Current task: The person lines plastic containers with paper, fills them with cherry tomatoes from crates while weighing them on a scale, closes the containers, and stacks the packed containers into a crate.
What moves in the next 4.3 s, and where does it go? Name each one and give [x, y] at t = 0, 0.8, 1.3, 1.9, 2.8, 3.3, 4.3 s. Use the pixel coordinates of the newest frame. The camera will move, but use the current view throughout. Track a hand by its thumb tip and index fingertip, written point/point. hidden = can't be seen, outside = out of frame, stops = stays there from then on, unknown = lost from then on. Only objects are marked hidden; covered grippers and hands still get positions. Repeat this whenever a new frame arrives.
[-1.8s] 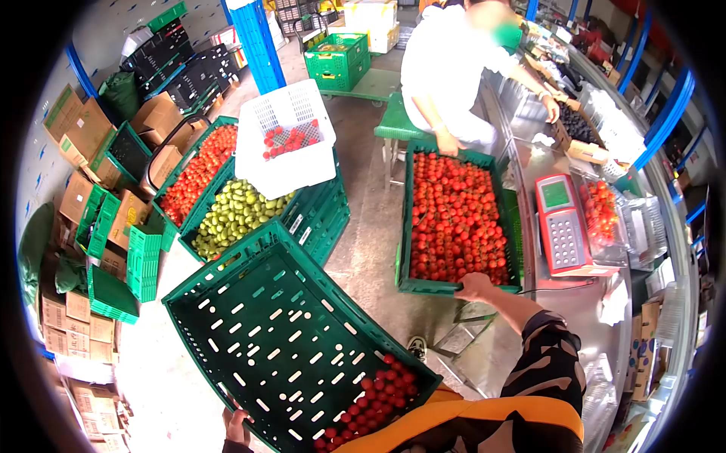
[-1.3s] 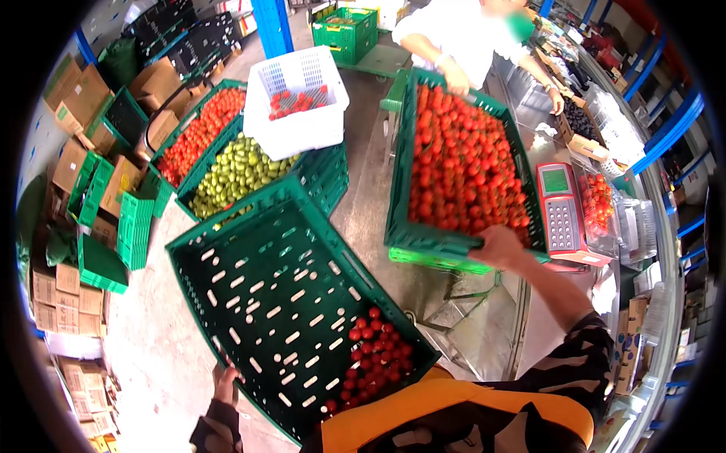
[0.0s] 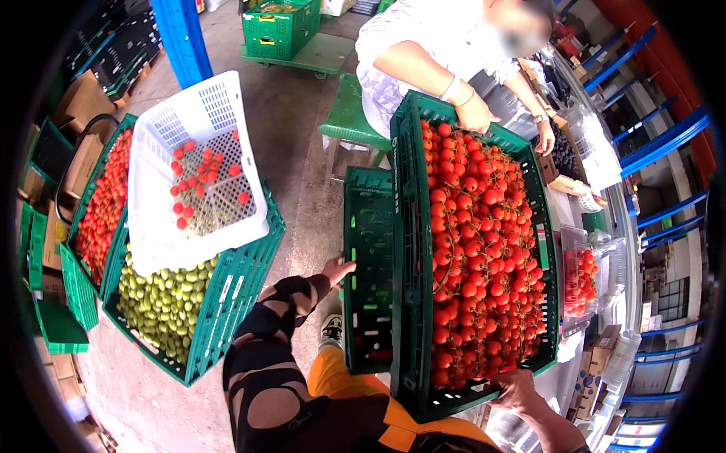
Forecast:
green crate full of vine tomatoes: [479, 254] [444, 249] [436, 250] stops
long cherry tomato vine: hidden hidden hidden hidden [462, 240] [542, 263] [587, 270]
left hand: [354, 267]/[350, 261] [337, 254]/[341, 260] [373, 282]/[374, 279] [440, 278]/[445, 269] [482, 250]/[483, 248] [589, 281]/[586, 275] [599, 308]/[599, 301]
right hand: [487, 395]/[491, 389] [446, 361]/[454, 357] [445, 353]/[446, 348] [532, 388]/[535, 386] [537, 383]/[539, 384] stops

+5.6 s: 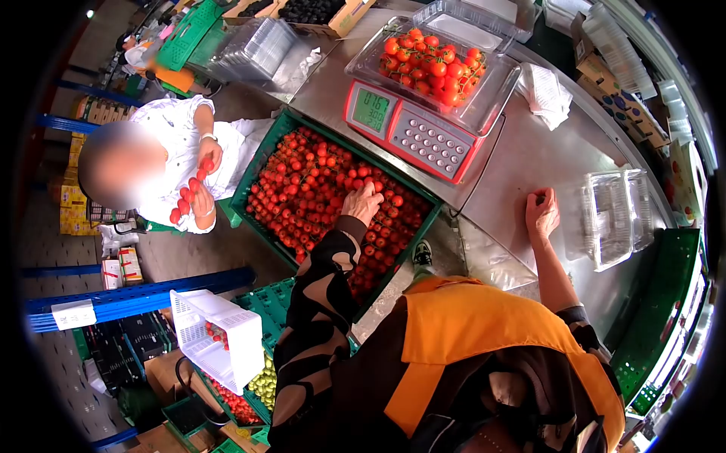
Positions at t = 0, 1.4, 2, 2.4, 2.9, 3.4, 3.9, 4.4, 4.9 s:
small cherry tomato cluster: hidden hidden [360, 195] [358, 194] [356, 198] [391, 215] hidden hidden hidden
left hand: [376, 203]/[377, 198] [329, 198]/[328, 196] [348, 198]/[351, 194] [347, 199]/[348, 196] [347, 200]/[346, 192] [393, 216]/[393, 212] [361, 181]/[363, 177] [363, 25]/[361, 28] [388, 41]/[383, 40]
right hand: [536, 195]/[539, 195] [536, 195]/[540, 195] [536, 196]/[540, 196] [537, 196]/[540, 195] [538, 196]/[541, 196] [547, 163]/[547, 161] [510, 26]/[501, 42] [474, 85]/[488, 83] [449, 96]/[483, 92]

